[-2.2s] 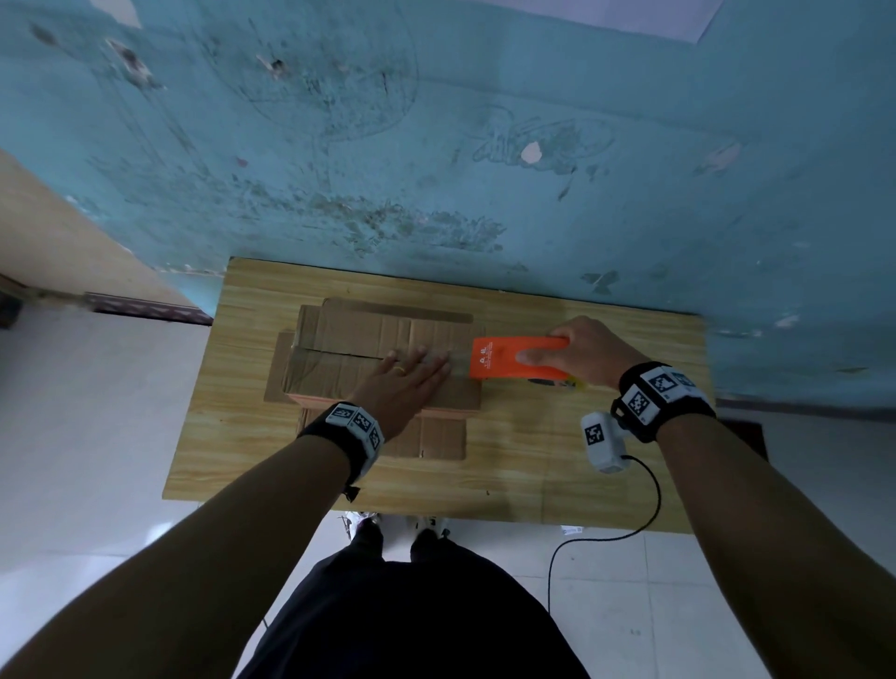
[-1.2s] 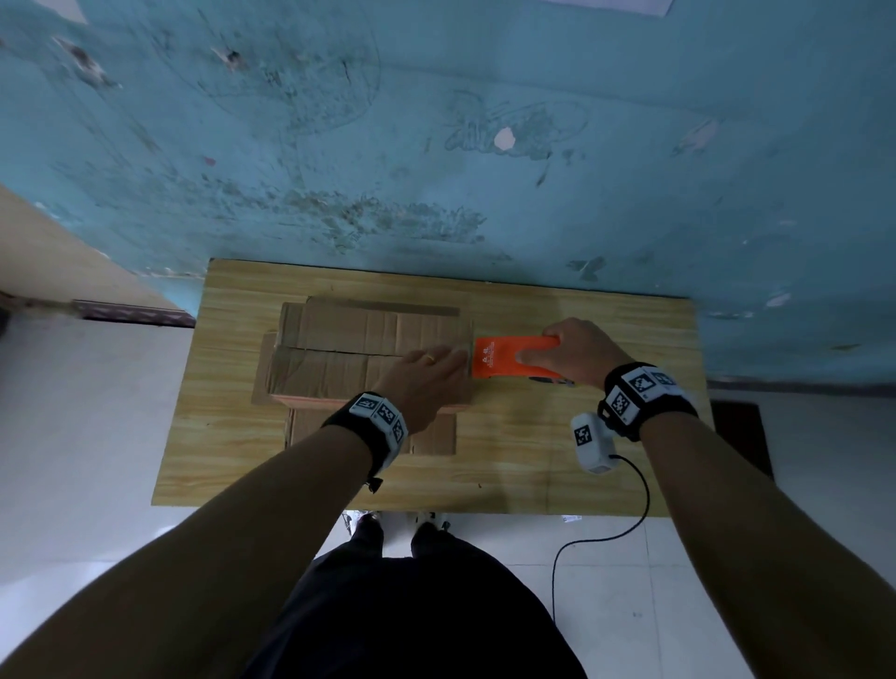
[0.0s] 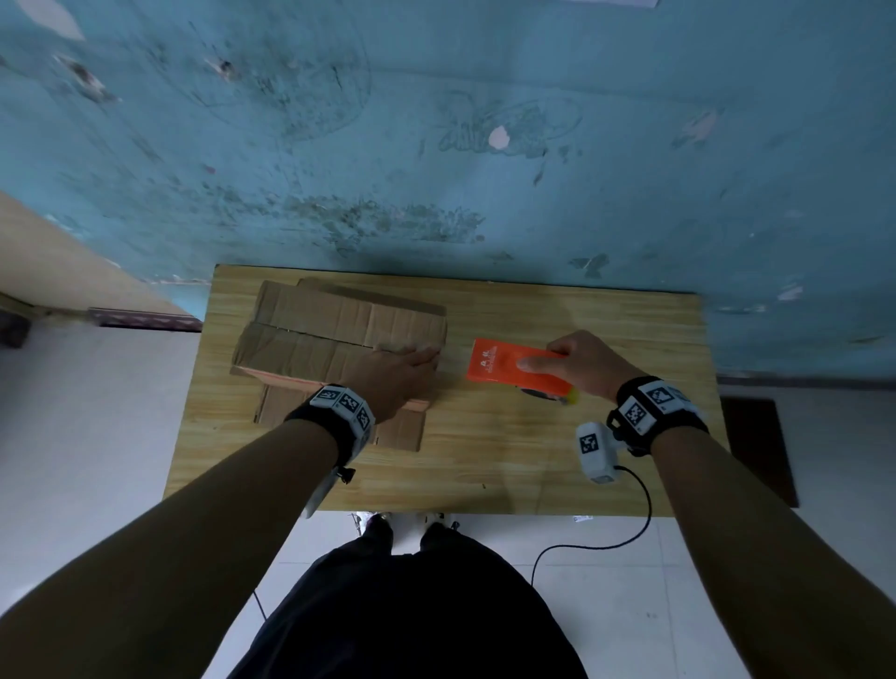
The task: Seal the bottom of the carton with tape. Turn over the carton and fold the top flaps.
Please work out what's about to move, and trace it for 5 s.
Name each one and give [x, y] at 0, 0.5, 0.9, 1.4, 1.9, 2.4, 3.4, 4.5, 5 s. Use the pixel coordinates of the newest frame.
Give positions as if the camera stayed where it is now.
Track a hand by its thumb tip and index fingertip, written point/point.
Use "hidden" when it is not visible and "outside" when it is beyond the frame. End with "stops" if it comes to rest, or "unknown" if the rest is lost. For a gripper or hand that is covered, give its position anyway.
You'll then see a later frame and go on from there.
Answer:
brown cardboard carton: [340, 346] [341, 349] [342, 347] [339, 349] [336, 347] [344, 349] [352, 352] [361, 358] [352, 350]
orange tape dispenser: [519, 368] [494, 372] [460, 402] [506, 358] [508, 372] [522, 377] stops
left hand: [403, 389]/[436, 357] [405, 390]/[437, 355] [403, 389]/[436, 357] [415, 404]/[437, 355] [377, 350]/[380, 320] [254, 327]/[232, 313] [252, 336]/[242, 347] [225, 357]/[251, 369] [233, 373]/[263, 379]
right hand: [520, 361]/[535, 375] [484, 367]/[511, 375] [446, 395]/[479, 404] [506, 361]/[524, 373] [497, 393]/[524, 396] [433, 334]/[437, 365] [454, 295]/[453, 350] [462, 318]/[467, 335] [459, 347]/[453, 372]

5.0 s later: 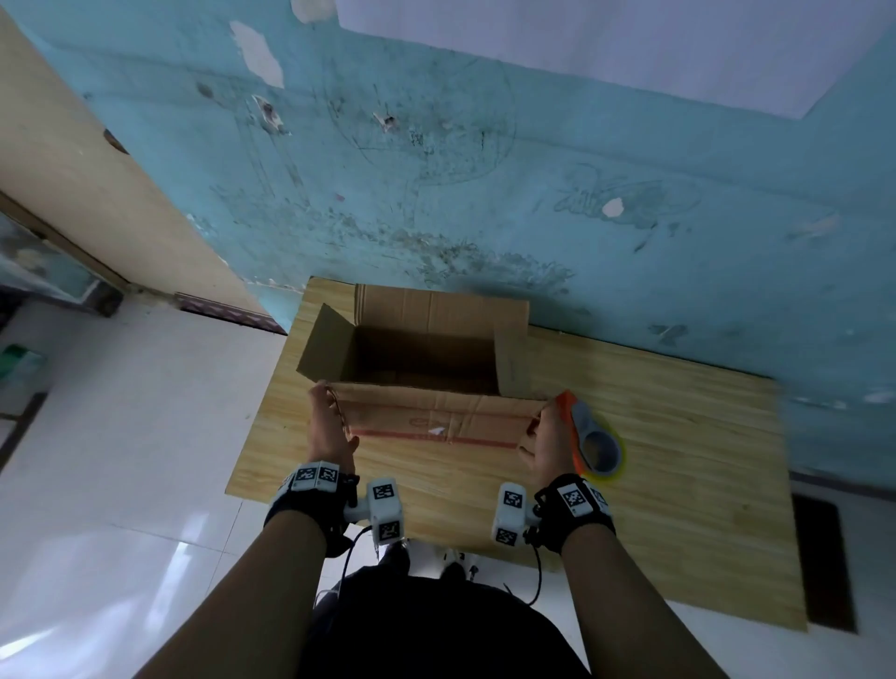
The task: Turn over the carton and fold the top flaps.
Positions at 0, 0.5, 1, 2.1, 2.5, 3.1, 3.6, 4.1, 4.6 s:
orange tape dispenser: [589, 438] [589, 438] [589, 438] [589, 438] [589, 438] [589, 438] [589, 438] [589, 438] [573, 428]
left hand: [326, 380]/[344, 390] [341, 394]/[334, 390] [356, 383]/[362, 392] [380, 418]/[358, 390] [368, 407]/[344, 390] [369, 407]/[341, 374] [368, 408]/[323, 358] [366, 401]/[362, 355] [367, 399]/[362, 356]
right hand: [535, 393]/[520, 416] [477, 403]/[522, 376] [533, 381]/[533, 384] [538, 371]/[506, 380] [524, 385]/[516, 392] [512, 354]/[548, 324] [510, 346]/[507, 353] [512, 387]/[497, 382] [555, 440]/[581, 460]

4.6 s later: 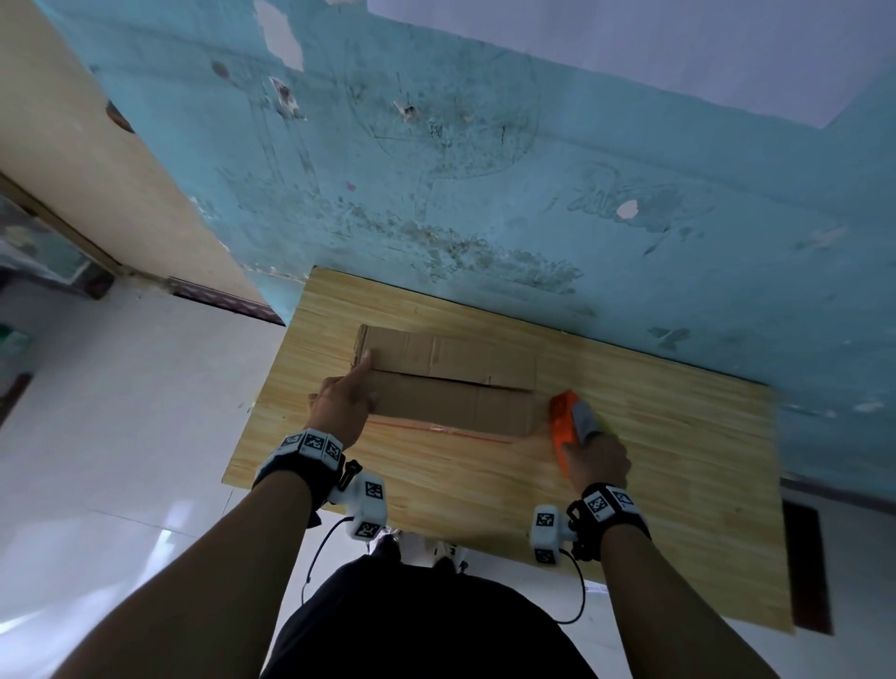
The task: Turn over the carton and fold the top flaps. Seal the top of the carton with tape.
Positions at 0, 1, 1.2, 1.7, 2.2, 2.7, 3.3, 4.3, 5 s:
orange tape dispenser: [574, 427] [544, 349] [456, 354] [419, 366] [420, 365] [423, 366] [432, 365] [428, 367] [411, 353]
left hand: [370, 392]/[367, 348] [371, 394]/[372, 349] [367, 395]/[372, 349] [366, 386]/[378, 358] [394, 345]/[362, 346] [394, 356]/[371, 353] [399, 357]/[368, 345] [397, 368]/[365, 351] [354, 361]/[364, 365]
right hand: [555, 438]/[579, 459] [553, 354]/[549, 374] [468, 355]/[477, 360] [428, 368]/[446, 364] [429, 363]/[451, 368] [433, 365]/[452, 360] [445, 366]/[461, 359] [439, 371]/[457, 363] [421, 353]/[448, 360]

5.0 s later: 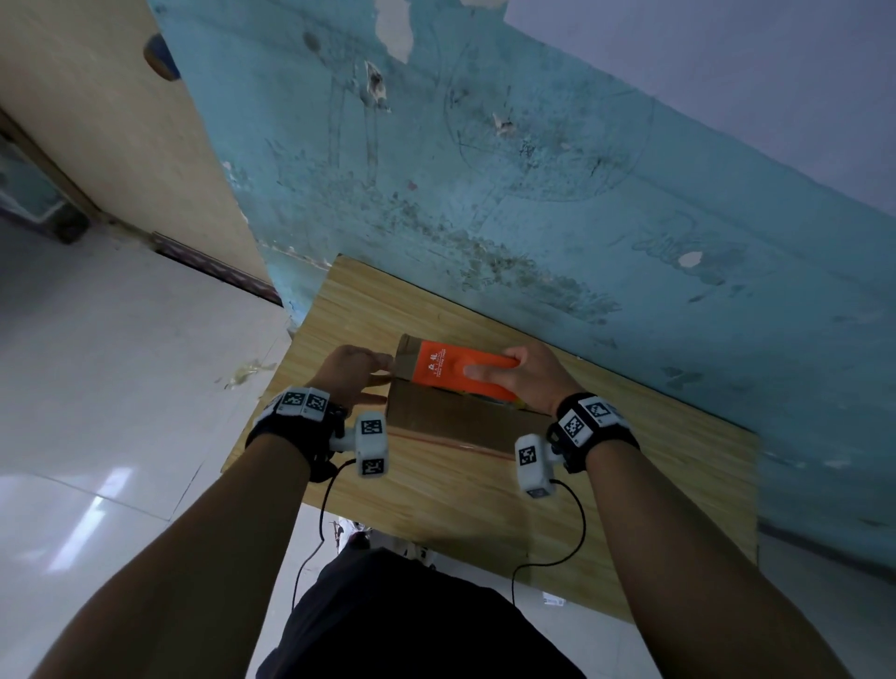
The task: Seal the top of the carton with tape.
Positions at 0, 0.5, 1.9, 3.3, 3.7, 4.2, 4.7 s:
orange tape dispenser: [466, 371] [455, 378] [454, 380] [484, 386] [483, 388] [489, 392] [517, 395]
left hand: [385, 365]/[395, 370] [375, 382]/[385, 386] [410, 400]/[416, 352] [416, 369]/[416, 351] [425, 399]/[434, 377] [426, 400]/[422, 350] [425, 398]/[418, 351]
right hand: [466, 370]/[484, 377] [450, 379]/[475, 378] [445, 382]/[466, 385] [471, 386]/[501, 391] [467, 388]/[500, 396] [483, 393]/[508, 399] [515, 395]/[536, 405]

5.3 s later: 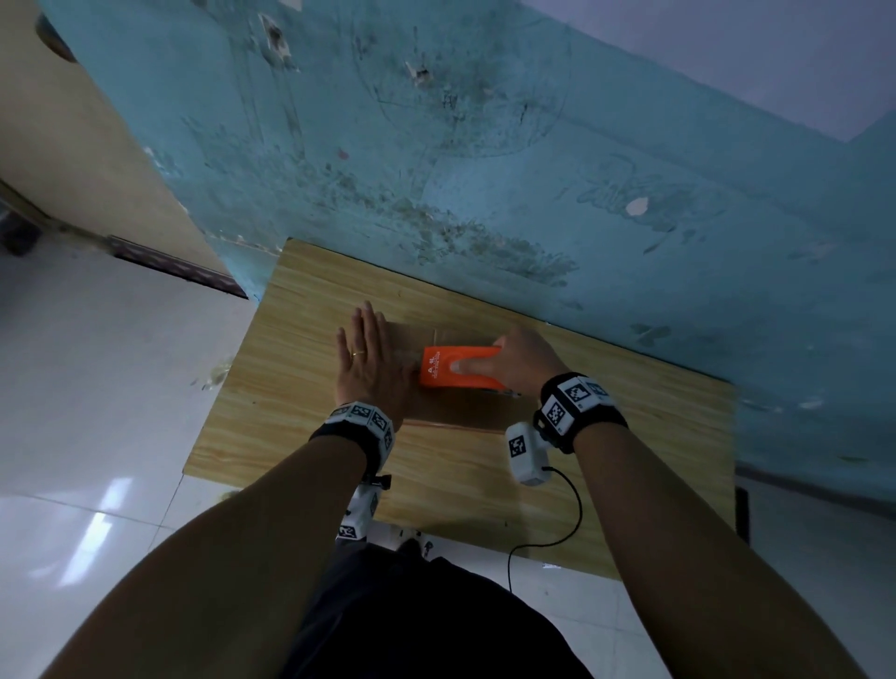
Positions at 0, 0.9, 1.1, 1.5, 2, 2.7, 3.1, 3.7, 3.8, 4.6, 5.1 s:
orange tape dispenser: [466, 367] [481, 367] [497, 367] [510, 367] [500, 369] [502, 369] [516, 369] [552, 379] [551, 380] [540, 382] [542, 384]
left hand: [412, 357]/[373, 315] [418, 358]/[380, 318] [418, 358]/[381, 317] [421, 355]/[381, 316] [447, 354]/[379, 318] [451, 367]/[436, 322] [451, 361]/[433, 322] [452, 364]/[434, 325] [458, 361]/[433, 321] [492, 382]/[487, 339] [493, 388]/[494, 342]
right hand: [449, 366]/[487, 370] [475, 366]/[501, 372] [493, 367]/[517, 373] [498, 364]/[535, 376] [485, 370]/[531, 375] [485, 367]/[526, 379] [510, 369]/[536, 382] [544, 376]/[581, 396] [540, 376]/[581, 398] [528, 380]/[567, 396] [532, 383]/[567, 398]

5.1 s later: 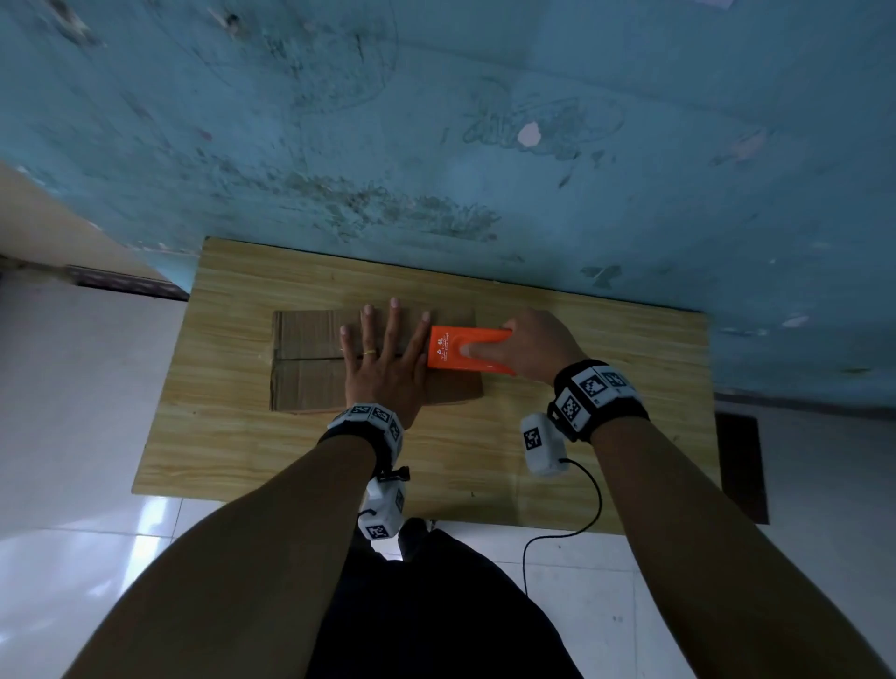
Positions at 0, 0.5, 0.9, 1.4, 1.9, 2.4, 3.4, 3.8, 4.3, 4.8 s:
brown cardboard carton: [375, 360] [346, 359] stops
orange tape dispenser: [473, 349] [446, 364] [452, 365] [489, 369] [479, 370] [490, 372] [505, 370] [488, 396] [531, 365] [529, 391]
left hand: [427, 361]/[420, 312] [399, 383]/[398, 324] [399, 369]/[400, 325] [399, 369]/[400, 326] [420, 360]/[407, 335] [424, 352]/[406, 311] [427, 350]/[406, 310] [428, 351]/[406, 310] [460, 361]/[411, 316] [467, 354]/[415, 317]
right hand: [459, 350]/[505, 359] [434, 365]/[474, 372] [445, 365]/[476, 374] [477, 368]/[509, 378] [468, 368]/[506, 377] [487, 372]/[511, 381] [498, 369]/[534, 380] [484, 394]/[518, 409] [525, 368]/[546, 378] [513, 408]/[538, 417]

